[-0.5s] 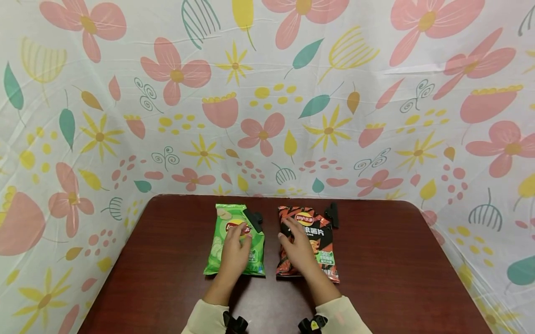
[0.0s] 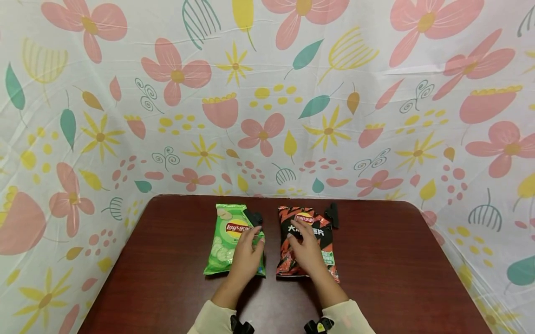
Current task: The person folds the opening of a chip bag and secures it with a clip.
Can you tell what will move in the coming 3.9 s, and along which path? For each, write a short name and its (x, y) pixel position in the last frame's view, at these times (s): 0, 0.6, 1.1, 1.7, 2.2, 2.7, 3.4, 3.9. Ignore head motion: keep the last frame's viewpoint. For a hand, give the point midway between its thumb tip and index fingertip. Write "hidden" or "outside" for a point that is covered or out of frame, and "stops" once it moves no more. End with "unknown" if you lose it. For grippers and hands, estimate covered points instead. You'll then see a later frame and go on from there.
left hand: (272, 231) (285, 232) (289, 232) (291, 235) (295, 239) (294, 239) (290, 235) (288, 233)
right hand: (299, 226) (310, 225) (320, 225) (334, 229) (335, 233) (336, 232) (341, 230) (341, 227)

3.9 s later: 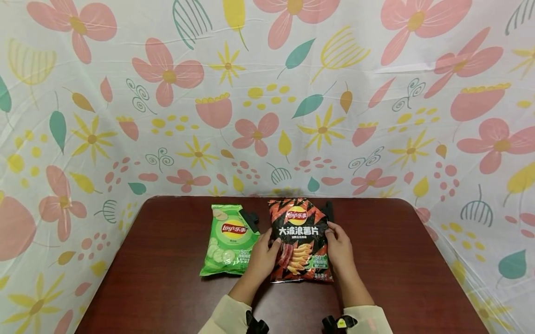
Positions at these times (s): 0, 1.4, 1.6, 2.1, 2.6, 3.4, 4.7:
black and red chip bag: (298, 239) (291, 238) (290, 238) (289, 242) (285, 245) (284, 249) (283, 253)
left hand: (284, 232) (268, 211) (269, 209) (279, 202) (287, 206) (284, 209) (285, 214)
right hand: (337, 226) (327, 220) (326, 219) (320, 219) (315, 222) (314, 222) (308, 227)

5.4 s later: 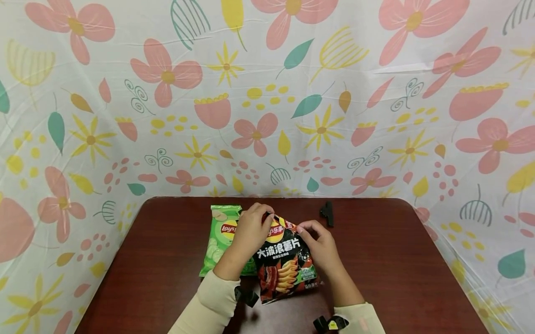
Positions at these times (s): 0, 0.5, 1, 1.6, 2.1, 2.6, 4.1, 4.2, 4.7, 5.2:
right hand: (306, 228) (305, 229) (307, 227) (315, 223) (320, 221) (324, 219) (325, 218) (325, 218) (328, 217) (330, 214)

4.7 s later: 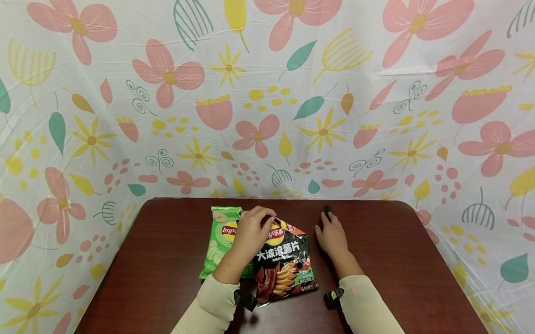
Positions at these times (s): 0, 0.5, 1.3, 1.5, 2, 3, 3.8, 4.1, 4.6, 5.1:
black bag clip: (326, 213) (324, 215) (319, 218) (316, 219) (312, 221) (306, 227) (304, 228) (304, 226) (303, 226) (300, 226)
right hand: (329, 219) (331, 217) (330, 216) (329, 216) (327, 212) (319, 220) (317, 222) (319, 221) (318, 220) (315, 219)

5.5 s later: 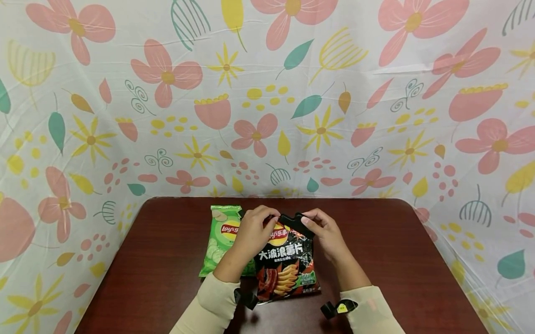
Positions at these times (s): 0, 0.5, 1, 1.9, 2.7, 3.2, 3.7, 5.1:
black and red chip bag: (283, 257) (284, 257) (284, 257) (285, 257) (289, 252) (290, 247) (293, 239) (297, 236)
black bag clip: (297, 225) (295, 226) (295, 226) (295, 226) (301, 222) (306, 221) (312, 216) (318, 212)
left hand: (289, 217) (288, 215) (288, 214) (283, 211) (273, 201) (269, 199) (271, 205) (289, 228)
right hand: (311, 218) (309, 218) (308, 218) (309, 218) (316, 215) (320, 213) (327, 210) (334, 207)

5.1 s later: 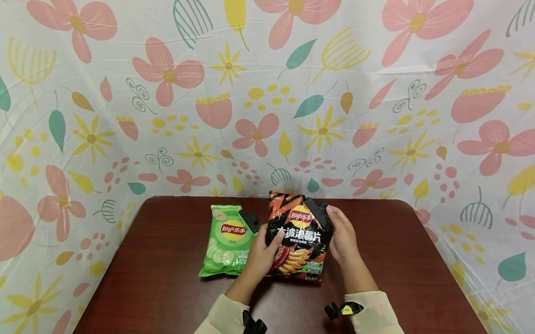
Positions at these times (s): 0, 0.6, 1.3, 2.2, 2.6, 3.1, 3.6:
black bag clip: (318, 212) (312, 207) (306, 206) (306, 211) stops
left hand: (289, 228) (286, 226) (282, 224) (283, 233) (286, 237) (289, 242) (289, 241)
right hand: (335, 208) (326, 215) (314, 233) (321, 232) stops

